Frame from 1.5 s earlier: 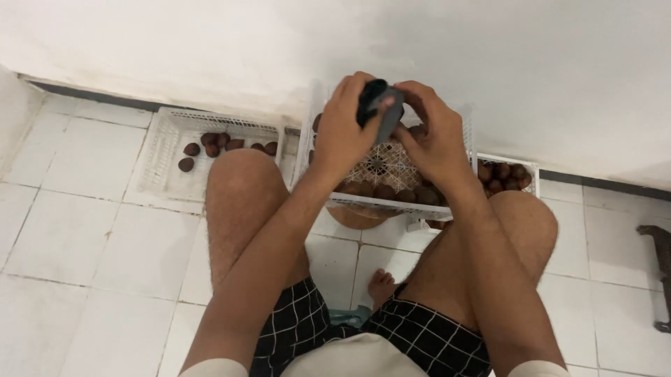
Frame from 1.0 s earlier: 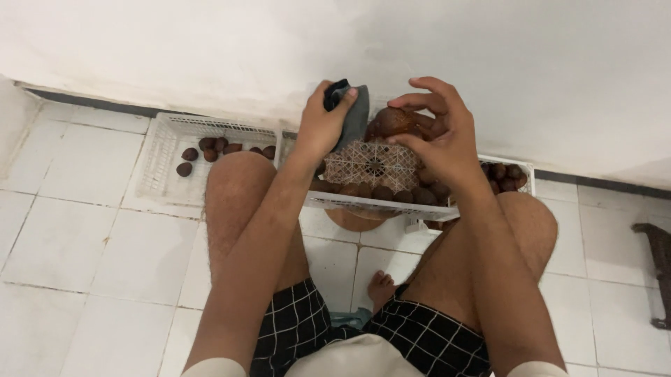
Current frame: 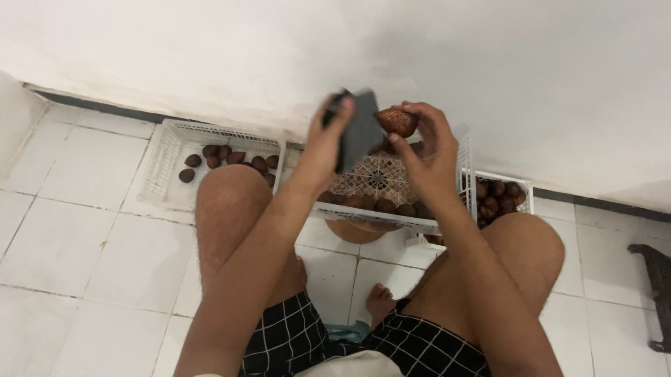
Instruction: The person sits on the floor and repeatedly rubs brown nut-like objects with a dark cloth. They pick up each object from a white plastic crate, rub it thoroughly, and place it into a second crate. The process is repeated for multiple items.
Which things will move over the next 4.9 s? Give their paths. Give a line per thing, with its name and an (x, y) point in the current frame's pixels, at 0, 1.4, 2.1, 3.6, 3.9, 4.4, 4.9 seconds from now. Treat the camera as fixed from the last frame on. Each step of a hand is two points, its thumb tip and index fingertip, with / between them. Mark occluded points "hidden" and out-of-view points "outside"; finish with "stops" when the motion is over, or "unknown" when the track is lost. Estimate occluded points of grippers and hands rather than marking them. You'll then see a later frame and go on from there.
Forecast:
dark gray cloth: (356, 128) (354, 151) (322, 162) (346, 173) (354, 150) (369, 150) (369, 161)
brown salak fruit: (396, 121) (372, 140) (347, 157) (370, 162) (420, 149) (418, 159) (404, 156)
left hand: (364, 90)/(345, 93) (373, 118)/(367, 110) (336, 134)/(339, 145) (360, 141)/(361, 145) (364, 120)/(348, 117) (379, 118)/(355, 117) (385, 139)/(359, 129)
right hand: (388, 135)/(405, 110) (370, 149)/(386, 124) (340, 173)/(360, 144) (353, 162)/(356, 142) (421, 152)/(419, 123) (416, 166)/(412, 141) (409, 170)/(406, 146)

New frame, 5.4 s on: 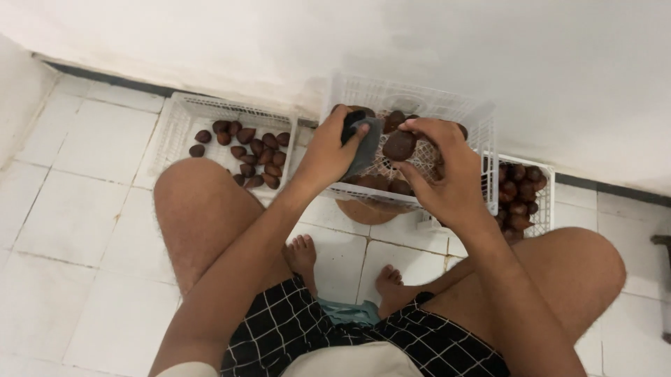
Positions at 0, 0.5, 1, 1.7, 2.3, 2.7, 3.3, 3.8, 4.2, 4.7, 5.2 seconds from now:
dark gray cloth: (362, 141) (303, 115) (139, 122) (142, 167) (179, 130) (250, 101) (321, 92) (389, 92) (425, 90) (430, 92) (404, 86)
brown salak fruit: (399, 145) (386, 120) (276, 145) (258, 178) hidden hidden hidden hidden hidden hidden hidden
brown salak fruit: (394, 121) (394, 121) (394, 121) (394, 121) (394, 121) (394, 121) (389, 119) (429, 119) (450, 107) (451, 109) (431, 102)
left hand: (369, 124)/(362, 123) (279, 90)/(292, 81) (152, 115)/(149, 101) (153, 161)/(146, 156) (186, 117)/(181, 115) (257, 87)/(246, 83) (331, 84)/(323, 72) (398, 94)/(388, 84) (432, 76)/(426, 64) (440, 77)/(429, 65) (407, 56)/(398, 58)
right hand: (398, 159)/(410, 121) (391, 132)/(397, 109) (274, 155)/(276, 134) (255, 180)/(258, 170) (254, 138)/(243, 125) (315, 89)/(300, 74) (401, 132)/(394, 111) (426, 131)/(432, 104) (435, 121)/(452, 92) (426, 121)/(440, 89) (413, 117)/(435, 88)

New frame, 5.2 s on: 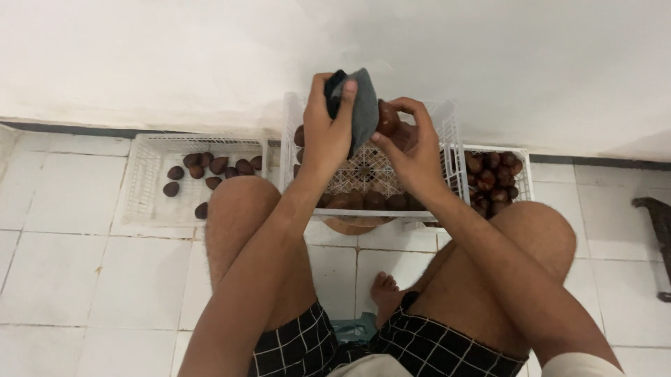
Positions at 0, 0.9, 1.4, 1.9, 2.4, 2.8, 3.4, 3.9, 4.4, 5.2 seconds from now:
dark gray cloth: (355, 107) (372, 115) (377, 134) (382, 118) (373, 139) (368, 111) (376, 124) (368, 122) (383, 124) (406, 111)
brown salak fruit: (386, 118) (423, 105) (446, 97) (431, 98) (414, 100) (403, 91) (407, 99) (396, 103) (390, 110) (380, 114)
left hand: (352, 79)/(345, 80) (372, 90)/(368, 88) (382, 115)/(369, 115) (383, 97)/(373, 96) (375, 111)/(372, 122) (367, 86)/(364, 81) (381, 94)/(375, 95) (364, 87)/(370, 91) (359, 94)/(366, 91) (388, 118)/(375, 91)
right hand: (371, 136)/(388, 105) (396, 117)/(380, 97) (429, 89)/(459, 78) (399, 103)/(393, 95) (428, 103)/(424, 90) (414, 98)/(410, 71) (444, 84)/(420, 80) (392, 117)/(402, 88) (375, 123)/(388, 93) (400, 110)/(396, 78)

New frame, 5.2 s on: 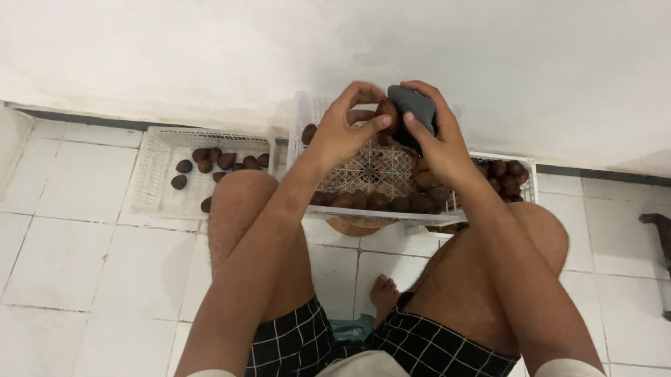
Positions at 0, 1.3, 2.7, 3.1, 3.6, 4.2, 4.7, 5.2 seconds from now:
dark gray cloth: (412, 113) (421, 107) (431, 117) (437, 108) (418, 119) (407, 119) (411, 120) (405, 115)
left hand: (394, 119)/(383, 92) (395, 122)/(400, 103) (387, 119)/(395, 103) (382, 114)/(392, 103) (377, 110)/(390, 109) (387, 133)/(382, 98) (393, 142)/(386, 103) (392, 130)/(379, 95)
right hand: (407, 112)/(404, 80) (412, 132)/(402, 95) (426, 123)/(427, 90) (432, 118)/(436, 78) (412, 120)/(414, 82) (390, 130)/(390, 92) (414, 115)/(417, 74) (381, 132)/(405, 86)

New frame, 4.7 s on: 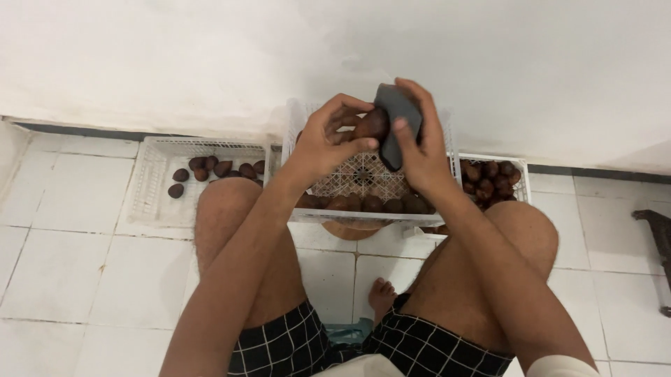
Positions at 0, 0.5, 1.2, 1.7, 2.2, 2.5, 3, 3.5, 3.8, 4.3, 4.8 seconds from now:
dark gray cloth: (397, 123) (393, 117) (395, 131) (391, 123) (394, 120) (397, 120) (416, 109) (404, 119) (390, 131) (414, 112) (407, 137)
brown salak fruit: (371, 125) (367, 116) (376, 114) (368, 116) (368, 120) (368, 120) (365, 112) (360, 111) (363, 100) (370, 114) (366, 133)
left hand: (382, 144)/(374, 107) (380, 132)/(366, 99) (374, 134)/(375, 86) (382, 133)/(373, 93) (383, 138)/(377, 98) (370, 133)/(361, 113) (368, 127)/(363, 92) (355, 111)/(346, 88) (369, 120)/(358, 85) (373, 130)/(364, 100) (368, 145)/(370, 118)
right hand: (400, 117)/(402, 78) (369, 135)/(392, 90) (404, 111)/(388, 92) (380, 134)/(389, 91) (369, 137)/(388, 86) (383, 132)/(394, 82) (418, 122)/(426, 73) (405, 129)/(402, 85) (386, 143)/(391, 97) (414, 121)/(408, 82) (400, 138)/(392, 115)

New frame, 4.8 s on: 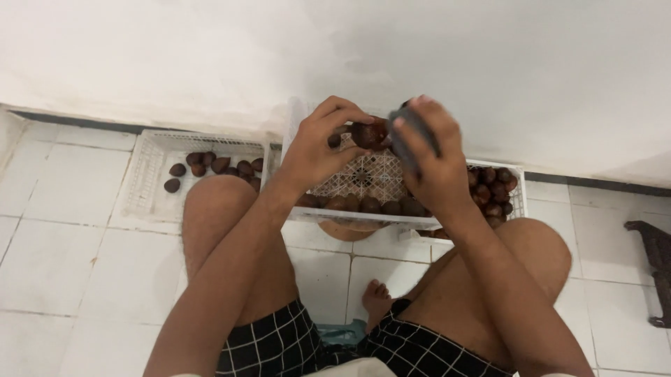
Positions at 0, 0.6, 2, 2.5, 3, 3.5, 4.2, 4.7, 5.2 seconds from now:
dark gray cloth: (410, 138) (387, 151) (253, 144) (239, 157) (217, 169) (185, 163) (202, 203) (274, 268) (288, 269)
brown salak fruit: (369, 133) (359, 145) (231, 131) (164, 153) (152, 164) (138, 157) (133, 153) (200, 210) (216, 200)
left hand: (370, 145)/(373, 117) (357, 151)/(362, 142) (232, 143)/(221, 113) (162, 169)/(152, 143) (154, 180)/(136, 156) (149, 167)/(129, 146) (141, 162)/(121, 141) (210, 220)/(203, 209) (217, 193)/(215, 199)
right hand: (403, 139)/(395, 116) (382, 152)/(366, 131) (256, 152)/(238, 126) (247, 164)/(227, 135) (225, 174)/(204, 151) (187, 168)/(177, 140) (213, 210)/(189, 190) (275, 269)/(261, 258) (289, 269)/(277, 259)

